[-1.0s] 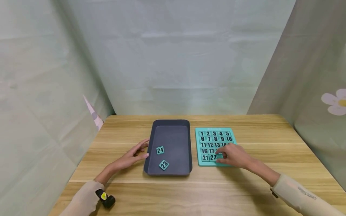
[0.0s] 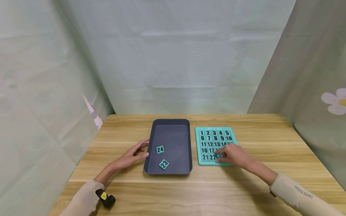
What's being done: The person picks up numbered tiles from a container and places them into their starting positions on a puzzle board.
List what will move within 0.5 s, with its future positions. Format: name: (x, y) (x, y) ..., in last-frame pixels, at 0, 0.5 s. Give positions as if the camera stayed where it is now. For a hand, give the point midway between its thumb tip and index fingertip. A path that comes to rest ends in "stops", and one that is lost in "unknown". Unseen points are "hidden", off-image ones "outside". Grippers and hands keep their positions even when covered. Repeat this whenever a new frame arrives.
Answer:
right hand: (210, 159) (202, 149)

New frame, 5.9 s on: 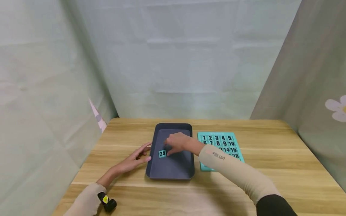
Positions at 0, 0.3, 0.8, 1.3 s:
teal number 24 tile: (162, 154) (162, 154) (164, 154) (172, 157)
right hand: (160, 151) (158, 155) (160, 154) (169, 157)

